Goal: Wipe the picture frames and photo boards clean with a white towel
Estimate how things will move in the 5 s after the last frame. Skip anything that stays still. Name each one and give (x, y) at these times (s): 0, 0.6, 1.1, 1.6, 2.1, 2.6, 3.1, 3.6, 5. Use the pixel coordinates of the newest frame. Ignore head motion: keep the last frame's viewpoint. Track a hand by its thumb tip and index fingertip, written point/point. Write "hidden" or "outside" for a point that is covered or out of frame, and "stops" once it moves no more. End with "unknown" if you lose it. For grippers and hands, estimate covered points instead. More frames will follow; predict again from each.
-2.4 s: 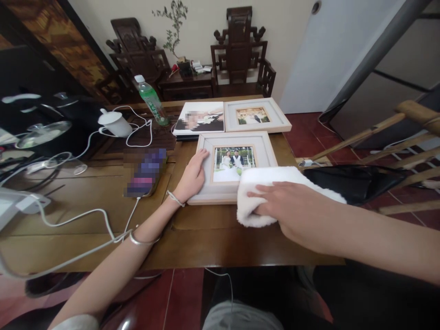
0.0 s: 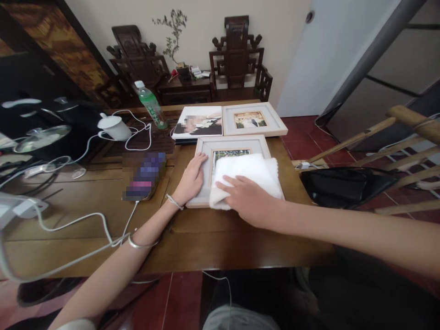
white folded towel: (245, 179) (228, 145) (270, 131) (292, 176) (280, 149) (291, 186) (244, 183) (262, 186) (242, 135)
right hand: (233, 205)/(228, 205) (216, 160)/(212, 161) (264, 143)/(254, 146) (292, 196)/(269, 193) (279, 165)/(263, 164) (285, 216)/(267, 208) (236, 211)/(228, 210) (253, 215)/(241, 211) (235, 149)/(228, 150)

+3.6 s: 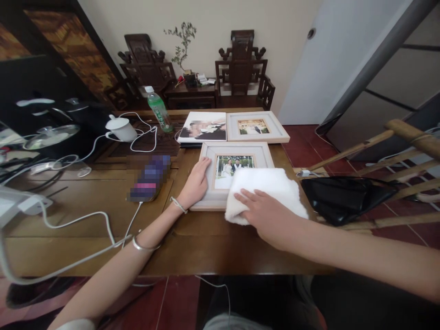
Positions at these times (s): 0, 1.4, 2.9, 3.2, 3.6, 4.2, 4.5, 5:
white folded towel: (264, 192) (245, 141) (290, 176) (283, 183) (256, 140) (261, 193) (256, 160) (257, 172)
right hand: (254, 221)/(243, 216) (237, 155)/(231, 156) (284, 193)/(273, 195) (277, 198)/(264, 201) (251, 155)/(241, 152) (261, 216)/(245, 219) (258, 176)/(234, 171) (254, 190)/(238, 189)

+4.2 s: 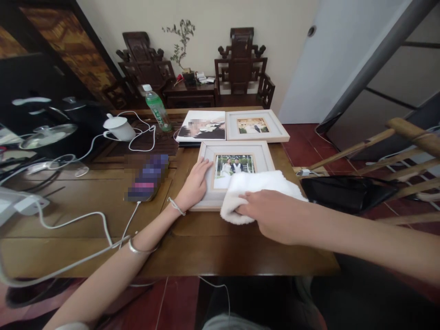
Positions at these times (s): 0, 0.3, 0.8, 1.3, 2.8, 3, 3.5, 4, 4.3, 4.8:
white folded towel: (261, 192) (255, 159) (256, 171) (247, 163) (248, 137) (270, 138) (293, 185) (242, 180) (285, 179) (276, 163)
right hand: (260, 216)/(244, 219) (258, 176)/(233, 171) (253, 189)/(237, 188) (247, 181)/(225, 175) (242, 153)/(235, 154) (262, 152)/(253, 153) (281, 209)/(269, 207) (234, 207)/(230, 208) (275, 197)/(262, 197) (277, 185)/(258, 179)

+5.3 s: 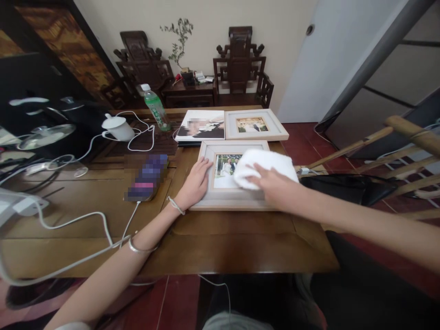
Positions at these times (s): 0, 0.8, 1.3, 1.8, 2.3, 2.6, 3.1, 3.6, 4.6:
white folded towel: (265, 169) (262, 199) (251, 141) (252, 193) (235, 150) (231, 173) (234, 140) (256, 138) (264, 144)
left hand: (208, 176)/(215, 163) (209, 174)/(214, 164) (209, 174)/(214, 164) (209, 173)/(214, 164) (207, 167)/(209, 156) (202, 165)/(209, 155) (211, 172)/(214, 160) (209, 175)/(216, 167) (208, 174)/(214, 167)
right hand: (275, 187)/(243, 177) (271, 229)/(239, 223) (257, 160)/(234, 157) (262, 216)/(231, 216) (228, 168)/(214, 165) (227, 194)/(215, 197) (227, 157)/(215, 158) (256, 153)/(242, 155) (271, 155)/(248, 156)

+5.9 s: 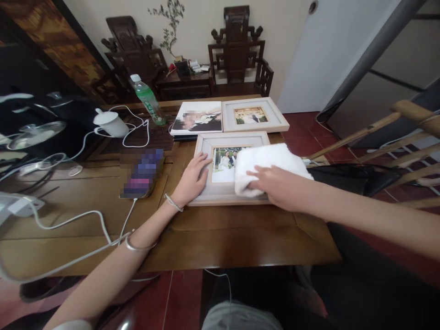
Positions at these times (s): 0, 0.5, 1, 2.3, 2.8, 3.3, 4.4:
white folded towel: (271, 169) (263, 145) (262, 175) (251, 180) (243, 136) (252, 179) (233, 175)
left hand: (208, 169)/(214, 161) (208, 169)/(214, 161) (208, 169)/(214, 161) (211, 170)/(213, 158) (211, 170)/(213, 158) (210, 169)/(213, 158) (200, 157)/(208, 152)
right hand: (269, 187)/(250, 190) (266, 160)/(242, 161) (267, 194)/(240, 197) (260, 200)/(231, 202) (246, 151)/(228, 153) (251, 198)/(233, 202) (233, 198)/(217, 202)

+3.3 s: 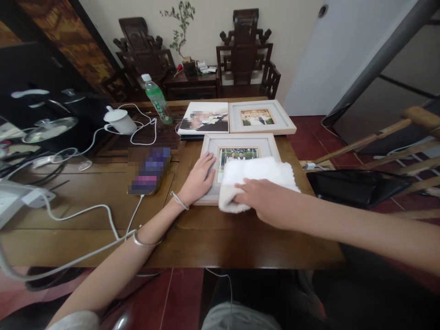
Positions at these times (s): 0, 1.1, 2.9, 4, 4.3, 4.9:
white folded towel: (257, 181) (238, 176) (291, 176) (246, 140) (236, 131) (260, 131)
left hand: (215, 170)/(218, 158) (206, 157)/(214, 153) (214, 163)/(217, 158) (212, 168)/(217, 158) stops
right hand: (256, 199)/(237, 203) (238, 199)/(222, 202) (281, 195)/(273, 208) unknown

